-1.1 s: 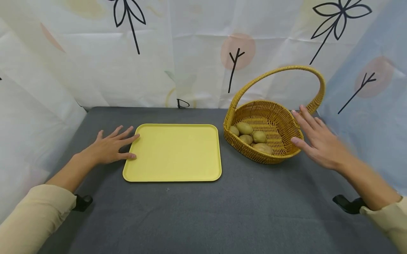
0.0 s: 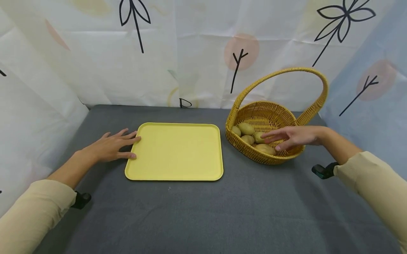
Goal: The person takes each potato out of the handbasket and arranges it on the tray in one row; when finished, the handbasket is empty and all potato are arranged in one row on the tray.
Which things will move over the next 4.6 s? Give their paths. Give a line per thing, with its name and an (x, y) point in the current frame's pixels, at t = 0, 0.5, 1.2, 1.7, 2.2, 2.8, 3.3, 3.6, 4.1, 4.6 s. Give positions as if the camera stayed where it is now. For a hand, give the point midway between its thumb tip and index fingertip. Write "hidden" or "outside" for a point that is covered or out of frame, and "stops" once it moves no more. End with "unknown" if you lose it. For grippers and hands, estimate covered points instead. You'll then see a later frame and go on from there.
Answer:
large brown potato: (265, 150) (265, 150) (261, 148) (262, 146) (269, 133) (216, 146) (174, 158) (150, 165) (139, 167) (139, 165)
right hand: (267, 142) (262, 146) (260, 148) (262, 144) (269, 130) (216, 147) (172, 159) (149, 165) (138, 166) (145, 164)

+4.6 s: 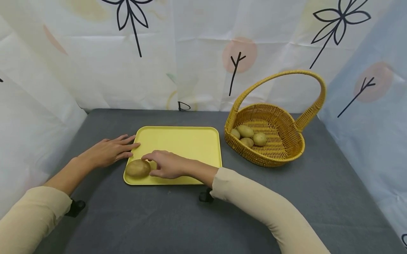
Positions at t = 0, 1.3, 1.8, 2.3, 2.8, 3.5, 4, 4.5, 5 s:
round greenish potato: (259, 139) (259, 139) (260, 139) (259, 139) (260, 136) (248, 141) (200, 154) (174, 170) (161, 171)
right hand: (144, 168) (260, 128) (259, 137) (258, 138) (259, 135) (246, 142) (198, 158) (170, 172) (157, 172)

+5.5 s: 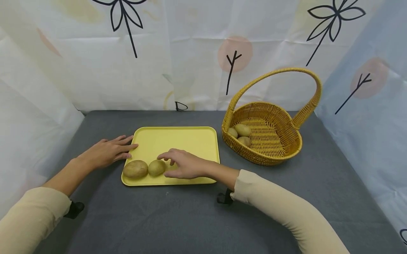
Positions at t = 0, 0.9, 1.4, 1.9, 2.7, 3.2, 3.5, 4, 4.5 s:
oval yellowish potato: (242, 130) (242, 130) (242, 130) (242, 130) (243, 130) (246, 129) (250, 127) (223, 144) (191, 170)
right hand: (160, 168) (236, 130) (245, 123) (244, 127) (241, 129) (245, 128) (248, 127) (220, 146) (188, 171)

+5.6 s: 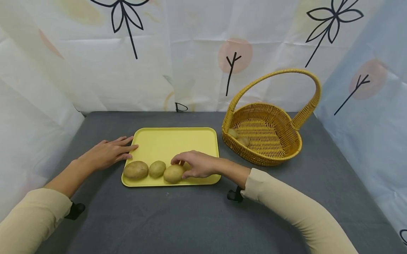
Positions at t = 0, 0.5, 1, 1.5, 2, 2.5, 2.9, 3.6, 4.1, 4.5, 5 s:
tapered brown potato: (243, 141) (243, 141) (243, 141) (243, 141) (243, 141) (243, 141) (244, 141) (245, 134) (229, 146) (207, 174) (193, 173)
right hand: (175, 173) (183, 167) (218, 141) (239, 137) (243, 143) (243, 143) (244, 142) (245, 134) (229, 148) (207, 173) (194, 174)

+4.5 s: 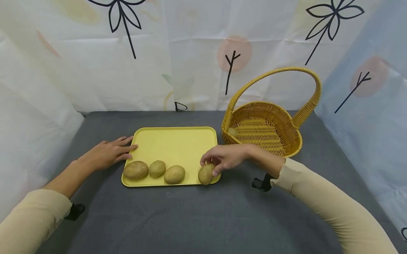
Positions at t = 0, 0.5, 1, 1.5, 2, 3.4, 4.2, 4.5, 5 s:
tapered brown potato: (207, 174) (193, 173) stops
small pale potato: (232, 132) (232, 132) (232, 132) (232, 132) (232, 132) (232, 132) (236, 129) (241, 127) (226, 147)
right hand: (207, 173) (194, 174) (193, 169) (220, 142) (241, 127) (232, 132) (236, 128) (242, 127) (226, 149)

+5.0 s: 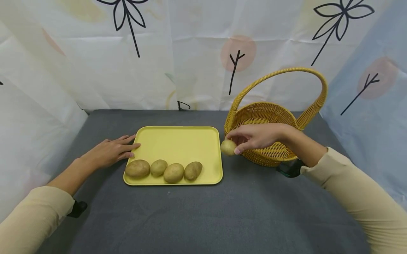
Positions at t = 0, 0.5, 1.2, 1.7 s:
small pale potato: (228, 147) (213, 169) (208, 173) (207, 175)
right hand: (229, 150) (214, 172) (209, 172) (241, 162)

